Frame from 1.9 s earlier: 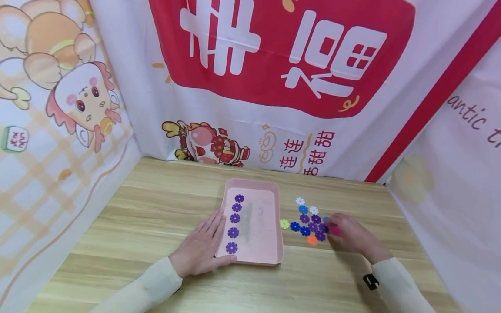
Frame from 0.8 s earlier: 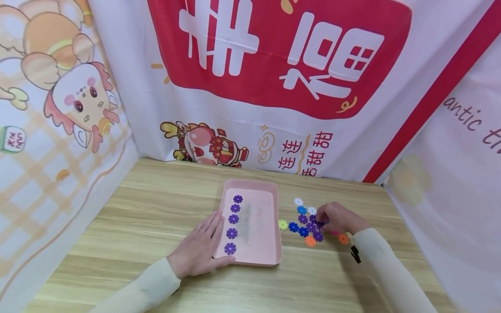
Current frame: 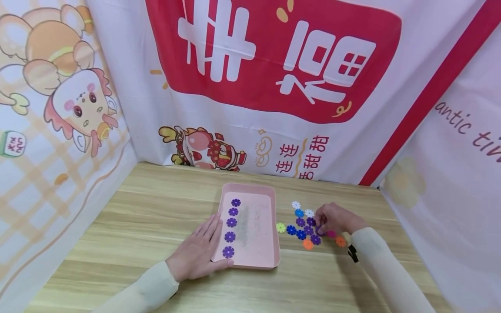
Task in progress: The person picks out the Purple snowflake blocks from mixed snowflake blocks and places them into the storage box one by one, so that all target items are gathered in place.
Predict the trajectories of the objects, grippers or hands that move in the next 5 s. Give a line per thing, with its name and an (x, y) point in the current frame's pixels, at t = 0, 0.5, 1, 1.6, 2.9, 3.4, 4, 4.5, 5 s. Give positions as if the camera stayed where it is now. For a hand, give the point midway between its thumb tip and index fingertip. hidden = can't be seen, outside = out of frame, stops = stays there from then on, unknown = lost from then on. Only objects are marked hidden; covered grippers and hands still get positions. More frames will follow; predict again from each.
purple snowflake block: (319, 230) (313, 224) (286, 219) (255, 236) (246, 252) stops
right hand: (314, 230) (309, 221) (282, 217) (252, 232) (242, 245) (264, 234) (310, 233) (311, 239) (310, 240)

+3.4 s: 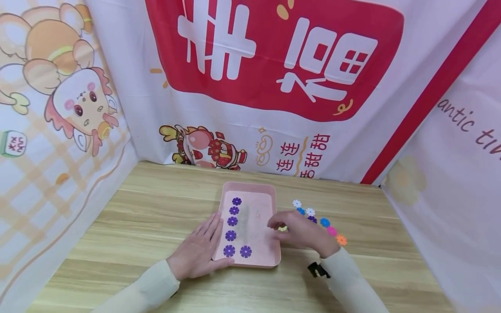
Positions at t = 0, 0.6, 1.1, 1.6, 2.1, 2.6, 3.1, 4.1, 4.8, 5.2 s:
purple snowflake block: (316, 238) (316, 238) (317, 237) (316, 237) (317, 235) (314, 231) (308, 223) (257, 221) (246, 235) (246, 236)
right hand: (265, 233) (312, 232) (312, 238) (312, 239) (314, 239) (313, 232) (304, 221) (254, 220) (243, 232) (241, 234)

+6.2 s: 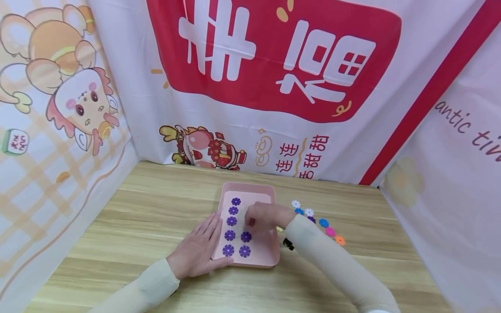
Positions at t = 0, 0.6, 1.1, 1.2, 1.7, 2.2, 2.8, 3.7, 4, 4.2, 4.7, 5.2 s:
purple snowflake block: (312, 220) (312, 220) (312, 220) (312, 220) (311, 219) (309, 219) (312, 219) (297, 213) (284, 209) (274, 208) (252, 210) (247, 220)
right hand: (245, 228) (294, 215) (308, 223) (308, 223) (306, 221) (306, 221) (308, 221) (294, 209) (281, 206) (271, 205) (250, 207) (245, 215)

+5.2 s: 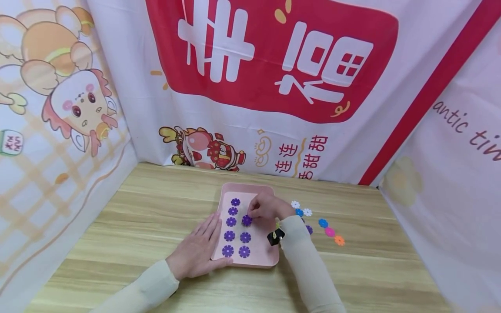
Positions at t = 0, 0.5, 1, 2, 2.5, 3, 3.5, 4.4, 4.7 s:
purple snowflake block: (309, 230) (309, 230) (309, 230) (309, 230) (309, 230) (308, 229) (307, 227) (308, 226) (305, 220)
right hand: (245, 215) (244, 217) (246, 216) (295, 226) (302, 229) (301, 230) (301, 228) (304, 224) (301, 217)

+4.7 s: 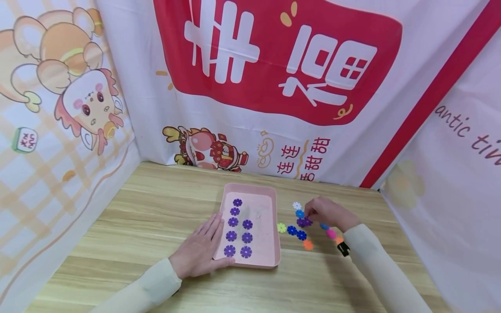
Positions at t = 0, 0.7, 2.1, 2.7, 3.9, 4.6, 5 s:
purple snowflake block: (307, 222) (281, 204) (249, 211) stops
right hand: (303, 219) (276, 203) (246, 209) (250, 205) (301, 222) (296, 224) (295, 225)

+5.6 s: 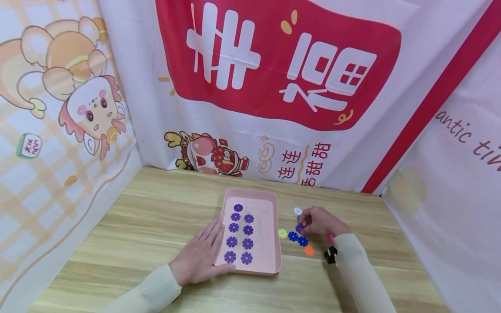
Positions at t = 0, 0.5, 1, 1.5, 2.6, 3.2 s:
purple snowflake block: (300, 228) (302, 228) (304, 225) (298, 212) (250, 205) (250, 208)
right hand: (296, 229) (298, 229) (302, 223) (295, 209) (248, 201) (247, 204)

